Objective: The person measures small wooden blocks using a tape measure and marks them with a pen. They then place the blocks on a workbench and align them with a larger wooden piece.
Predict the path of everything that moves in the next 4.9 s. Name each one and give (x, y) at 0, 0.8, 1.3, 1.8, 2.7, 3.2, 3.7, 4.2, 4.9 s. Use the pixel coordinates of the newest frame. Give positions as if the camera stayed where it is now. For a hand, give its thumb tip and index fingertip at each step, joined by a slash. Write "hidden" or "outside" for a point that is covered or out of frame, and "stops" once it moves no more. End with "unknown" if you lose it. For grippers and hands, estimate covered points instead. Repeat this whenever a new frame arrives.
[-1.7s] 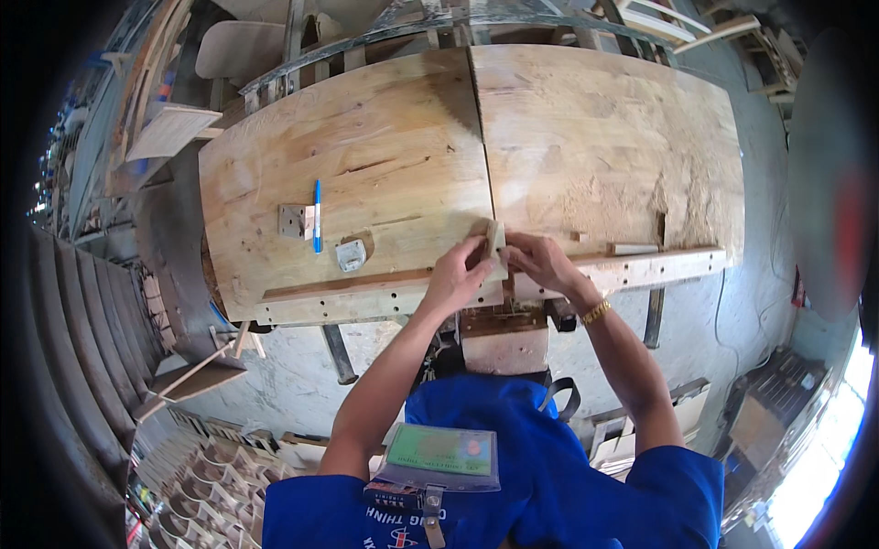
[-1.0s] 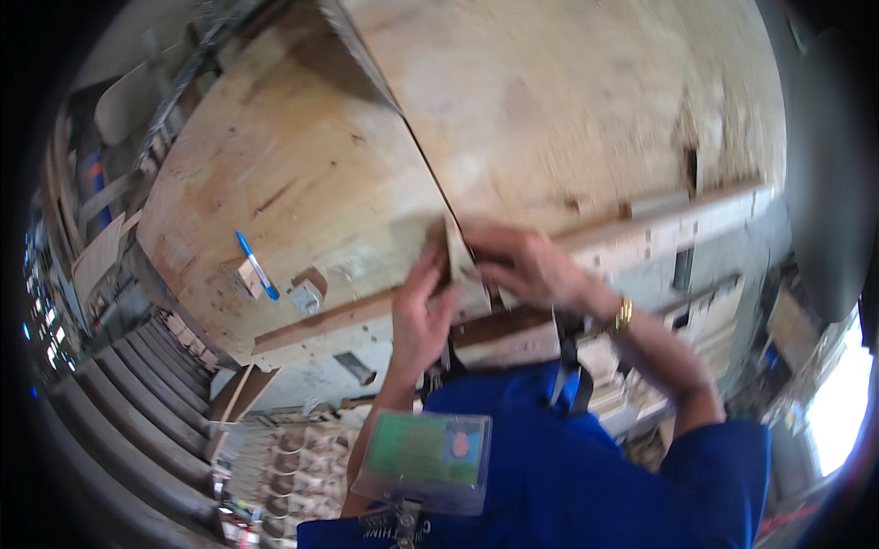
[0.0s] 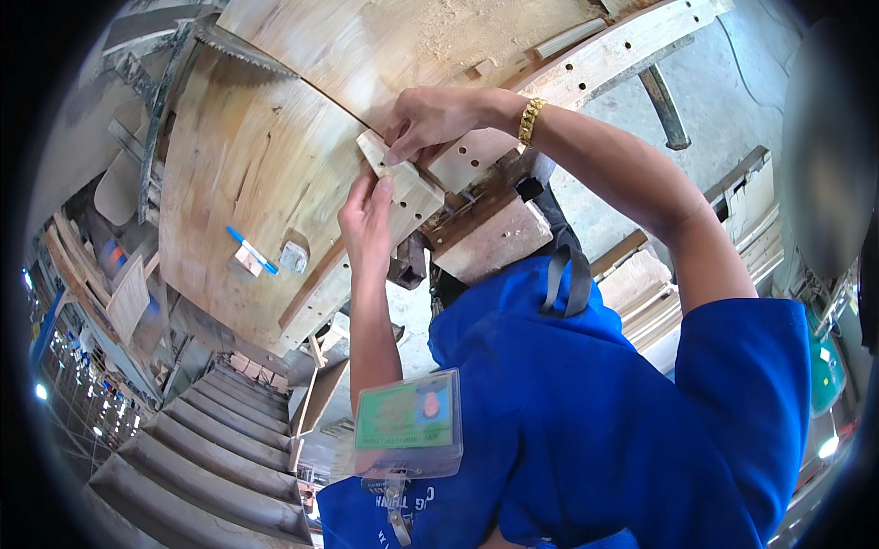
small tapered wooden block with holes: (379, 158) (385, 153) (382, 154) (381, 152) (381, 160) (391, 149) (394, 151) (390, 162) (408, 138)
left hand: (386, 178)/(377, 163) (392, 170)/(358, 120) (395, 169)/(364, 130) (400, 172)/(394, 156) (395, 175)/(395, 164) (409, 169)/(407, 155) (414, 167)/(409, 153) (405, 182)/(399, 160) (431, 158)/(416, 155)
right hand: (392, 162)/(394, 154) (384, 159)/(364, 130) (385, 162)/(392, 153) (386, 162)/(387, 155) (440, 70)/(434, 48) (502, 63)/(491, 51) (553, 37)/(543, 25) outside outside

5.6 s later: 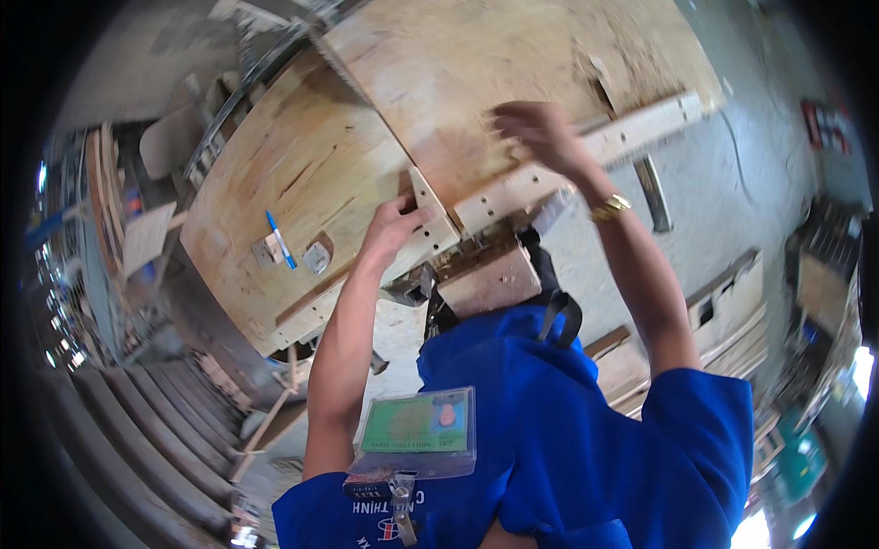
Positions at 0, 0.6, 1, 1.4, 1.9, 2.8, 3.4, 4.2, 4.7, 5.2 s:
left hand: (435, 212)/(433, 200) (426, 194)/(429, 191) (426, 186)/(430, 182) (429, 189)/(431, 184) (425, 191)/(428, 185) (432, 215)/(428, 200) (450, 224)/(430, 191) (450, 224)/(434, 195) (441, 221)/(433, 200) (441, 220)/(433, 202)
right hand: (501, 125)/(492, 112) (421, 184)/(408, 161) (424, 181)/(412, 169) (424, 181)/(410, 160) (420, 182)/(406, 167) (478, 147)/(469, 141) (445, 207)/(443, 194) (442, 206)/(440, 196) stops

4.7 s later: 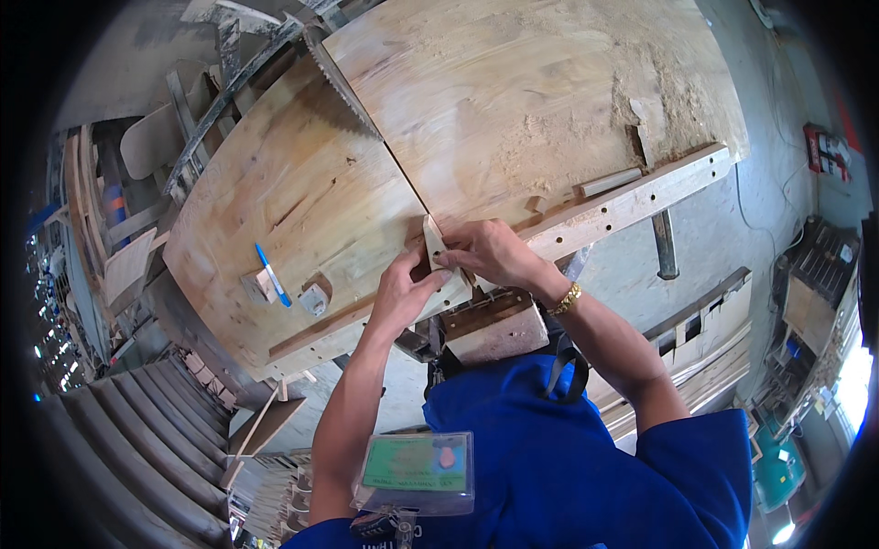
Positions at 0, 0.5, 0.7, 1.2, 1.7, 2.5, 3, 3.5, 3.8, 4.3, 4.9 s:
left hand: (448, 274)/(438, 246) (448, 273)/(438, 246) (443, 271)/(436, 250) (441, 267)/(435, 250) (438, 266)/(435, 245) (433, 244)/(431, 226) (428, 246)/(424, 222) (428, 252)/(422, 224) (434, 269)/(423, 236) (441, 279)/(418, 243) (445, 274)/(424, 241)
right hand: (445, 257)/(442, 244) (445, 255)/(444, 247) (442, 256)/(447, 247) (625, 205)/(609, 190) (430, 246)/(434, 235) (429, 248)/(437, 236) (430, 252)/(439, 241) (431, 246)/(437, 237) (435, 259)/(438, 244) (444, 266)/(439, 248) (448, 263)/(441, 245)

